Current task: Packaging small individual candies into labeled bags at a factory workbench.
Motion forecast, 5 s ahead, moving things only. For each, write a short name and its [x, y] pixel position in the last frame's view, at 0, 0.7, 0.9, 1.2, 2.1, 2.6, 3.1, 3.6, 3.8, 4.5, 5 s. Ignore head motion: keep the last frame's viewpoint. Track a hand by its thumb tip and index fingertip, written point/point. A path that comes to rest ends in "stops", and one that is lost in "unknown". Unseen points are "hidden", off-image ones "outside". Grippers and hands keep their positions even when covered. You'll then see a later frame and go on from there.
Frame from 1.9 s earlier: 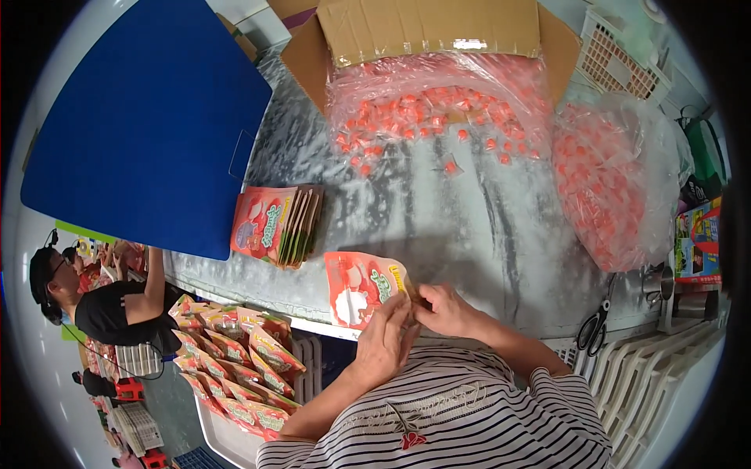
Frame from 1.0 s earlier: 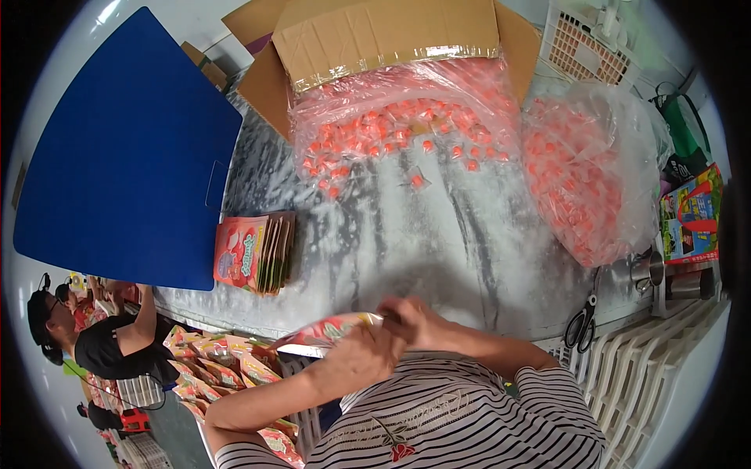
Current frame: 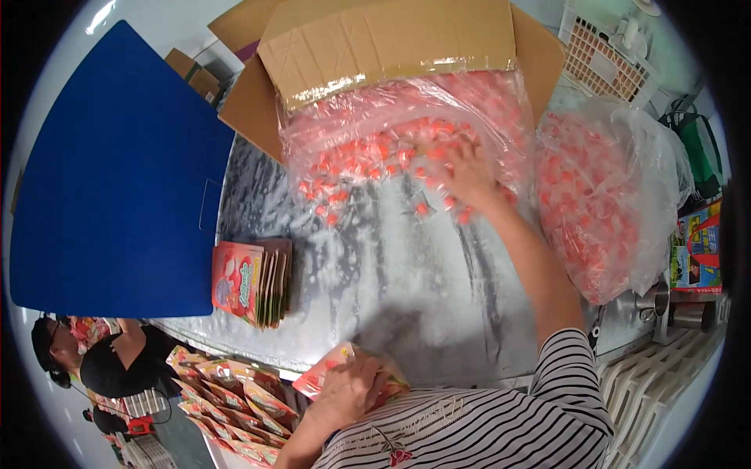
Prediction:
red printed candy pouch: [343, 374] [336, 393] [338, 395] [339, 394] [347, 394] [342, 393] [351, 378] [357, 384] [352, 382] [361, 387] [370, 400]
handful of wrapped red candies: hidden [416, 286] [415, 283] [438, 302] [443, 312] [453, 319] [416, 360] [429, 349] [425, 355] [423, 375] hidden
left hand: [383, 378]/[377, 368] [370, 398]/[363, 396] [371, 400]/[365, 397] [371, 398]/[364, 394] [368, 398]/[365, 392] [372, 397]/[367, 392] [399, 387]/[397, 379] [414, 398]/[424, 382] [424, 393]/[421, 385] [416, 408]/[404, 406] [425, 427]/[421, 420]
right hand: [437, 163]/[445, 145] [449, 269]/[444, 254] [411, 289]/[399, 266] [434, 312]/[423, 291] [436, 332]/[436, 282] [445, 330]/[441, 318] [403, 351]/[399, 352] [414, 340]/[409, 350] [407, 343]/[397, 351] [397, 361]/[395, 367] [423, 402]/[416, 400]

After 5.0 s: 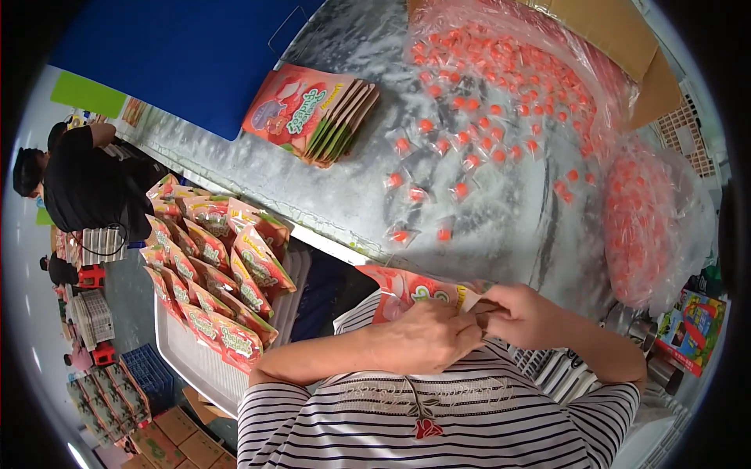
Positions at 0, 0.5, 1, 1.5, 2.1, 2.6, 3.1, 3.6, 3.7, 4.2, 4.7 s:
red printed candy pouch: [417, 293] [378, 289] [374, 290] [377, 285] [397, 262] [411, 254] [476, 237] [475, 233] [477, 236] [430, 247] [408, 258]
handful of wrapped red candies: [424, 208] [424, 208] [404, 211] [444, 227] [468, 236] [478, 239] [568, 216] [512, 222] [512, 230] hidden hidden
left hand: [471, 345]/[471, 334] [394, 314]/[382, 316] [384, 307]/[371, 314] [383, 298]/[374, 297] [400, 273]/[389, 273] [415, 270]/[407, 269] [491, 253]/[486, 244] [489, 255]/[486, 247] [491, 259]/[487, 251] [431, 258]/[413, 259] [405, 262]/[390, 264]
right hand: [479, 314]/[467, 310] [446, 212]/[445, 198] [386, 237]/[380, 196] [435, 235]/[432, 196] [465, 265]/[476, 206] [457, 249]/[460, 226] [576, 174]/[550, 167] [518, 227]/[522, 210] [513, 258]/[517, 233] [553, 186]/[566, 163] [491, 163]/[519, 134]

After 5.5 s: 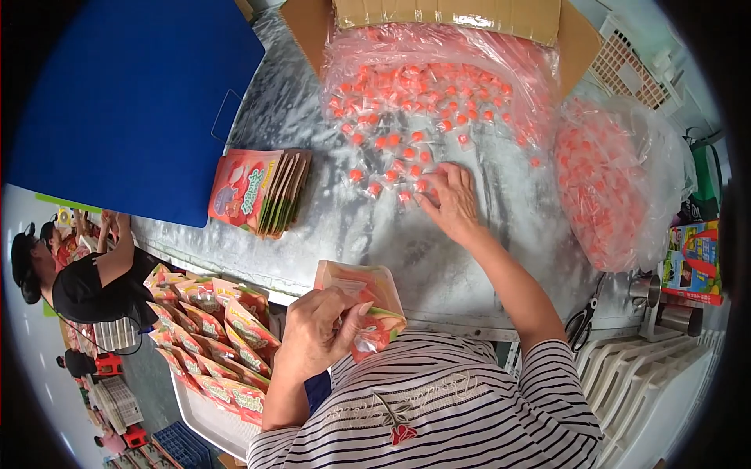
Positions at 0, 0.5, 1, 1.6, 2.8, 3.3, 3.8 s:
red printed candy pouch: [364, 303] [368, 297] [380, 290] [368, 293] [361, 326] [388, 331] [381, 319]
handful of wrapped red candies: [437, 188] [466, 216] [426, 261] [406, 257] hidden hidden hidden
left hand: [365, 306]/[352, 310] [375, 291]/[371, 287] [414, 284]/[403, 279] [416, 295]/[402, 293] [384, 312]/[402, 279] [399, 314]/[417, 285] [382, 292]/[406, 290]
right hand: [422, 197]/[429, 178] [463, 215]/[464, 212] [442, 256]/[439, 250] [421, 235]/[404, 236] [429, 333]/[419, 316] [435, 343]/[436, 324] [428, 307]/[421, 290]

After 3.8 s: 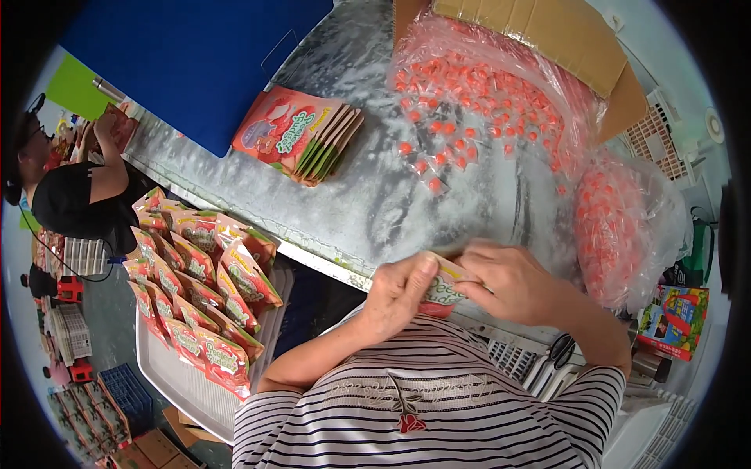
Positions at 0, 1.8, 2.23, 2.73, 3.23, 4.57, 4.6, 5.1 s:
red printed candy pouch: [439, 285] [361, 310] [179, 328] [152, 340] [145, 327] hidden hidden hidden
red printed candy pouch: [283, 127] [283, 127] [283, 127] [283, 127] [283, 127] [280, 125] [279, 126] [381, 222]
left hand: [430, 262]/[443, 268] [367, 242]/[374, 235] [267, 281]/[195, 269] [188, 318]/[161, 325] [192, 264]/[166, 260] [304, 142]/[298, 148] [306, 145]/[301, 147] [410, 250]/[410, 253]
right hand: [465, 288]/[462, 270] [443, 224]/[455, 242] [264, 266]/[258, 245] [307, 280]/[304, 277] [373, 263]/[370, 265] [406, 280]/[395, 280] [406, 280]/[395, 281] [413, 241]/[408, 233]

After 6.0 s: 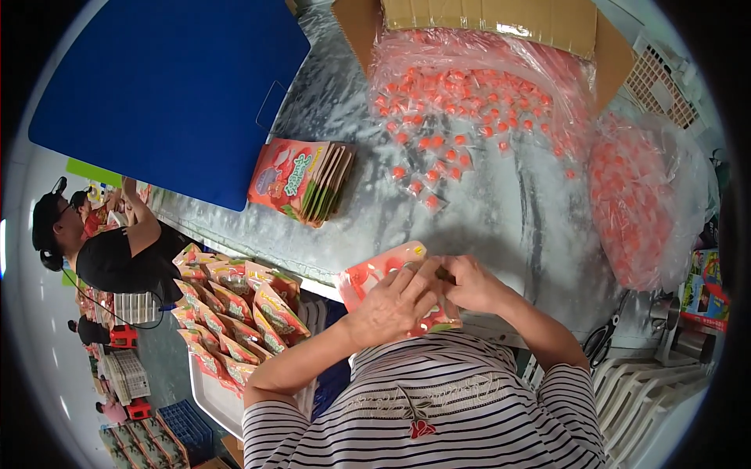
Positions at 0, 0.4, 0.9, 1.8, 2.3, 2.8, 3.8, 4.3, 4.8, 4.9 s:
red printed candy pouch: [390, 281] [381, 290] [397, 302] [395, 302] [402, 306] [410, 291] [383, 254] [403, 280] [407, 275] [407, 275]
handful of wrapped red candies: [446, 174] [446, 174] [446, 174] [460, 202] [476, 214] [487, 234] hidden hidden hidden hidden
wrapped red candy: hidden hidden hidden hidden hidden hidden [440, 289] [463, 252] hidden hidden
left hand: [420, 307]/[436, 278] [412, 314]/[416, 300] [419, 330]/[420, 319] [414, 320]/[420, 308] [414, 313]/[419, 301] [420, 287]/[418, 277] [374, 256]/[373, 248] [412, 292]/[410, 283] stops
right hand: [436, 284]/[432, 277] [429, 291]/[429, 280] [431, 289]/[433, 283] [452, 217]/[455, 194] [475, 234]/[493, 184] [474, 229]/[476, 222] [461, 246]/[458, 234] [463, 262]/[468, 238] [470, 196]/[472, 186] [492, 165]/[499, 147]

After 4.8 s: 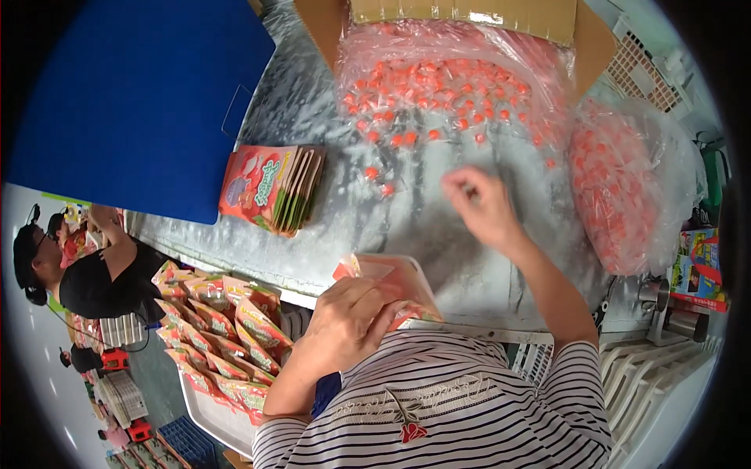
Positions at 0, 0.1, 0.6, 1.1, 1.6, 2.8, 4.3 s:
red printed candy pouch: [390, 288] [390, 289] [380, 280] [379, 285] [382, 293] [385, 282] [387, 263]
handful of wrapped red candies: [398, 158] [398, 158] [401, 150] [388, 195] [414, 217] [388, 268] hidden
left hand: [399, 308]/[399, 299] [396, 305]/[395, 296] [387, 296]/[383, 287] [385, 298]/[383, 288] [389, 307]/[387, 296] [400, 287]/[398, 280] [397, 271]/[393, 263]
right hand: [451, 194]/[452, 183] [472, 159]/[478, 140] [394, 167]/[412, 124] [382, 208]/[382, 188] [411, 243]/[405, 205] [404, 255]/[392, 237] [447, 124]/[456, 118]

